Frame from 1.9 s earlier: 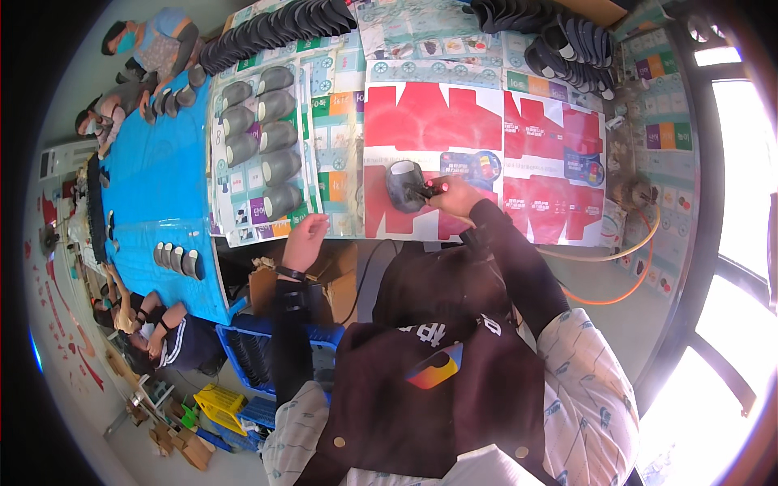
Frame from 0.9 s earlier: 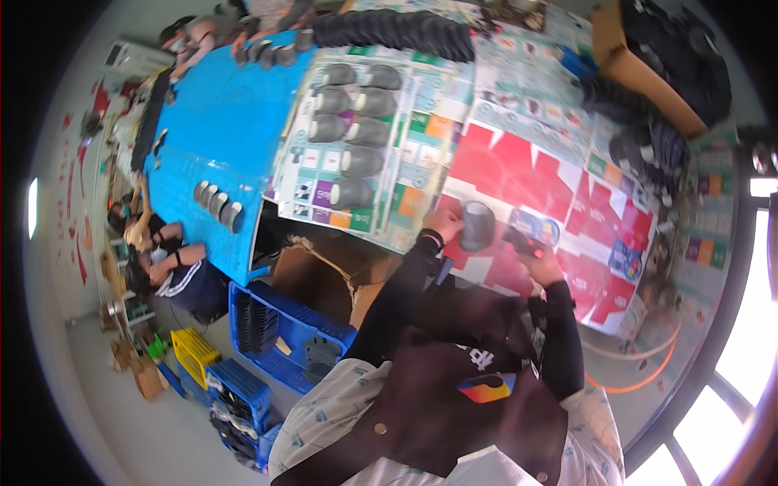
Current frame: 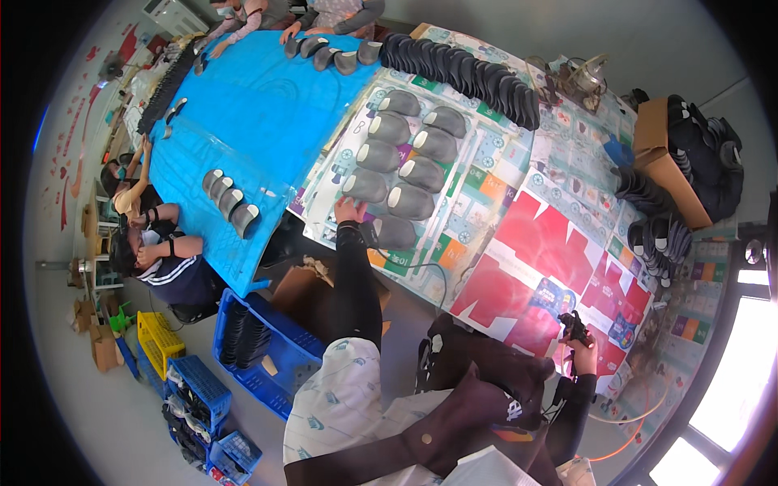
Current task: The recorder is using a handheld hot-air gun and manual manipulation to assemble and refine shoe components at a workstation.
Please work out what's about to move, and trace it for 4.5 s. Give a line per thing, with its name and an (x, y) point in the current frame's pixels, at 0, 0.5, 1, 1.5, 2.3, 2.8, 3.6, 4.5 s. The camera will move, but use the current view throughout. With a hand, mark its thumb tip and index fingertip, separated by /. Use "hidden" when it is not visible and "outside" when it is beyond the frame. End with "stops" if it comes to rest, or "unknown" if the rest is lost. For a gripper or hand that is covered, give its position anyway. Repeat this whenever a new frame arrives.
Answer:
black handheld air gun: (574, 327) (579, 334) (603, 354) (604, 379) (607, 352) (579, 350) (559, 334) (558, 340)
gray shoe piece with white patch: hidden hidden (652, 248) (644, 239) (551, 286) (507, 320) (531, 319) (542, 320)
left hand: (359, 207)/(356, 199) (382, 203)/(378, 196) (624, 250)/(632, 241) (627, 254)/(629, 250) (527, 258)/(522, 235) (492, 315)/(490, 297) (516, 315)/(512, 305) (527, 323)/(522, 309)
right hand: (571, 342)/(569, 334) (573, 348)/(578, 337) (597, 363)/(601, 354) (601, 388)/(600, 381) (603, 361)/(603, 352) (574, 361)/(576, 350) (557, 343)/(559, 336) (560, 346)/(560, 342)

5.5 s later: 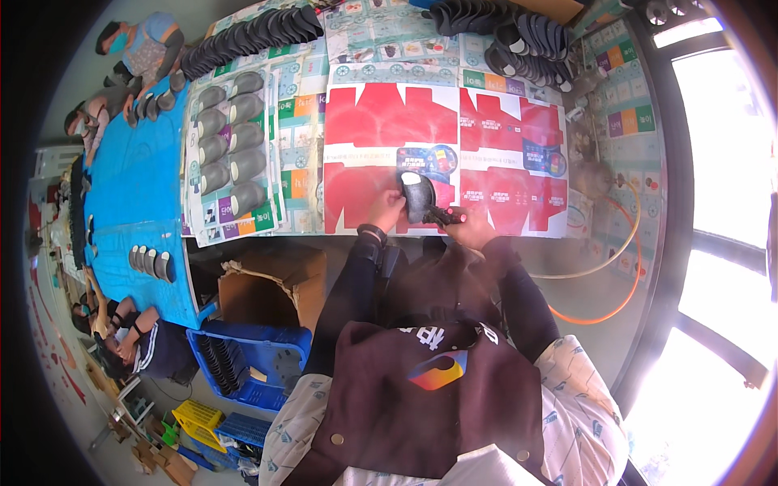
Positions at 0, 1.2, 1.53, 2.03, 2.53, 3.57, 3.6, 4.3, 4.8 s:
black handheld air gun: (445, 217) (440, 194) (435, 186) (432, 182) (431, 187) (504, 179) (505, 180) (482, 203) (470, 188)
gray shoe piece with white patch: (416, 197) (412, 196) (412, 196) (412, 196) (412, 196) (352, 199) (330, 203) (219, 210) (215, 204)
left hand: (403, 197)/(400, 194) (390, 198)/(384, 197) (347, 204)/(345, 203) (350, 205)/(350, 205) (363, 199)/(363, 202) (330, 219)/(330, 216) (313, 223)/(314, 220) (236, 223)/(232, 225) (253, 243)/(255, 245)
right hand: (446, 225)/(448, 218) (441, 205)/(441, 201) (438, 199)/(436, 196) (436, 194)/(434, 192) (435, 200)/(427, 191) (505, 192)/(504, 180) (506, 192)/(506, 182) (481, 218)/(485, 207) (473, 206)/(473, 191)

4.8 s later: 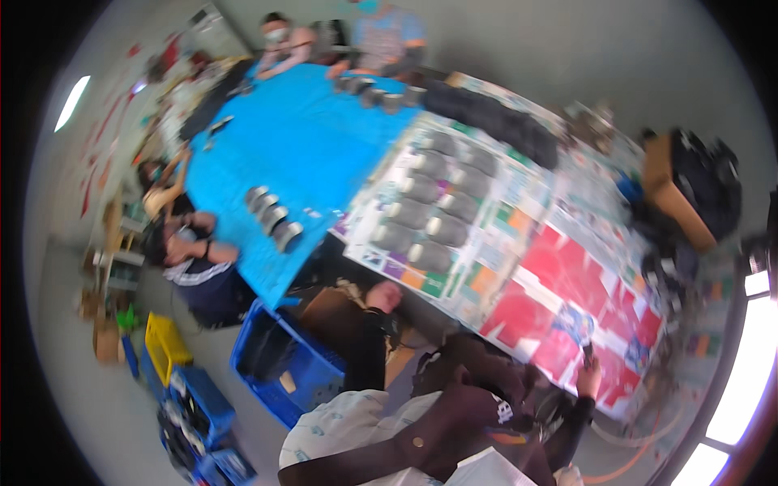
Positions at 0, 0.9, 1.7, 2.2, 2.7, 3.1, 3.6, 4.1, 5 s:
black handheld air gun: (588, 356) (607, 375) (606, 395) (632, 378) hidden hidden hidden hidden hidden
stack of dark gray round pads: hidden (324, 414) (324, 414) (324, 414) (324, 414) (324, 414) (324, 414) (301, 422) (318, 413)
left hand: (391, 288)/(392, 291) (408, 379)/(412, 380) (397, 387)/(399, 389) (375, 404)/(378, 402) (319, 423)/(316, 421) (325, 412)/(320, 406) (321, 420)/(321, 418) (291, 425)/(285, 417) (306, 424)/(306, 424)
right hand: (584, 370)/(589, 359) (602, 378)/(613, 369) (598, 406)/(608, 398) (632, 388)/(642, 382) (554, 395)/(557, 382) (545, 395)/(546, 384) (520, 394)/(519, 386) (517, 398)/(517, 391) (504, 397)/(504, 391)

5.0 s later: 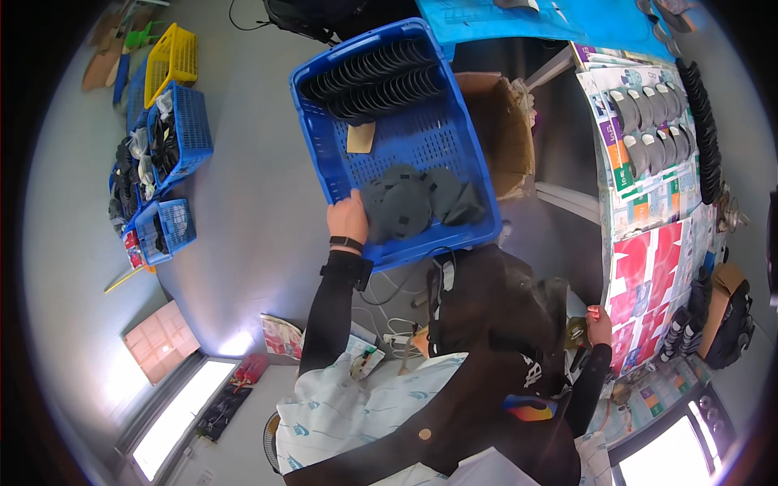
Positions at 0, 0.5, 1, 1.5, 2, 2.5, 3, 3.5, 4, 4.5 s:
stack of dark gray round pads: (391, 203) (401, 200) (406, 197) (405, 199) (417, 216) (628, 265) (655, 275) (656, 281) (650, 278) (657, 263)
left hand: (360, 209)/(359, 208) (398, 215)/(383, 193) (409, 227)/(396, 198) (403, 221)/(392, 200) (399, 220)/(390, 200) (624, 273)/(620, 248) (655, 274)/(659, 252) (654, 284)/(656, 261) (651, 272)/(652, 254) (660, 257)/(659, 241)
right hand: (590, 314)/(591, 308) (588, 315)/(588, 309) (582, 314)/(582, 309) (580, 311)/(580, 306) (594, 285)/(600, 271) (632, 282)/(638, 258) (668, 280)/(682, 268) (674, 284)/(677, 280) (665, 271)/(663, 267) (673, 269)/(671, 266)

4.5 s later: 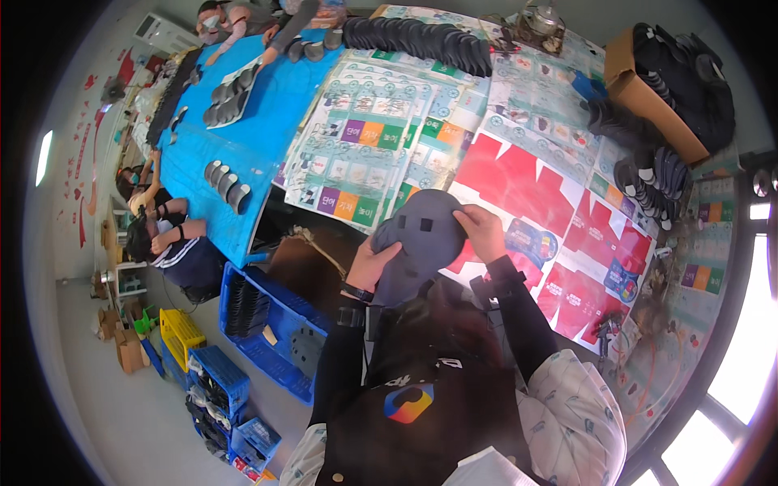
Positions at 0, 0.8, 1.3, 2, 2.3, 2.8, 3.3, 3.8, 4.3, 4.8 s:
stack of dark gray round pads: (413, 247) (373, 256) (373, 269) (438, 270) (456, 288) (383, 298) (367, 304) (366, 301) (375, 299) (385, 298)
round gray pad with black square: (432, 224) (483, 188) (454, 238) stops
round gray pad with black square: hidden hidden hidden (456, 246) (490, 267) (507, 284) (510, 267) (508, 264) (498, 264) (499, 263)
left hand: (398, 245)/(396, 228) (357, 252)/(358, 239) (358, 267)/(358, 253) (422, 265)/(423, 248) (442, 277)/(443, 260) (373, 296)/(374, 282) (354, 305)/(355, 290) (353, 303)/(353, 288) (360, 299)/(362, 284) (372, 298)/(373, 283)
right hand: (456, 215)/(457, 212) (501, 189)/(501, 188) (471, 231)/(472, 233) (471, 256)/(472, 251) (511, 274)/(509, 273) (527, 290)/(528, 271) (525, 278)/(524, 265) (524, 279)/(522, 272) (517, 275)/(515, 267) (516, 271)/(521, 264)

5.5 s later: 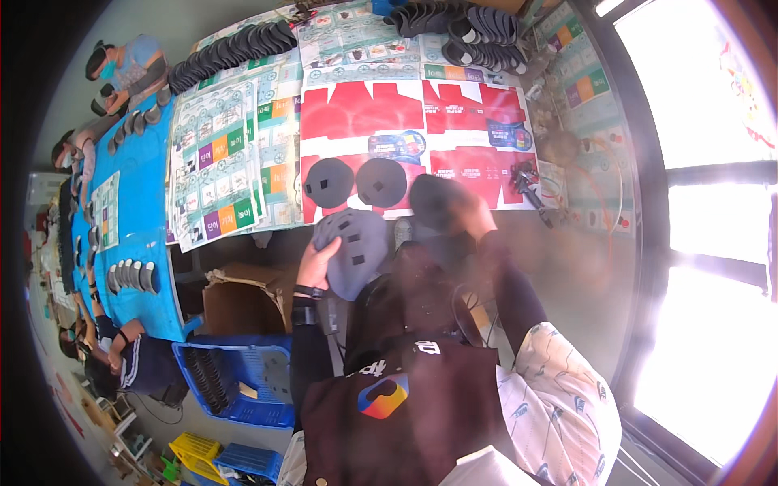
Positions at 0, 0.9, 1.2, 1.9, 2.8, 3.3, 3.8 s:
stack of dark gray round pads: (353, 252) (333, 234) (380, 192) (347, 185) (358, 177) (365, 172) (292, 179)
round gray pad with black square: (439, 203) (429, 184) (433, 174) stops
round gray pad with black square: hidden hidden hidden (465, 183) (476, 184) (483, 180) (483, 180)
round gray pad with black square: hidden hidden hidden hidden hidden (382, 155) (327, 161)
left hand: (340, 239)/(342, 224) (323, 224)/(321, 213) (363, 181)/(363, 172) (336, 183)/(330, 175) unknown
right hand: (453, 205)/(453, 197) (444, 180)/(448, 173) (416, 186)/(411, 179) (478, 179)/(478, 174) (486, 187)/(493, 174) (430, 156)/(432, 142) (354, 153)/(361, 150)

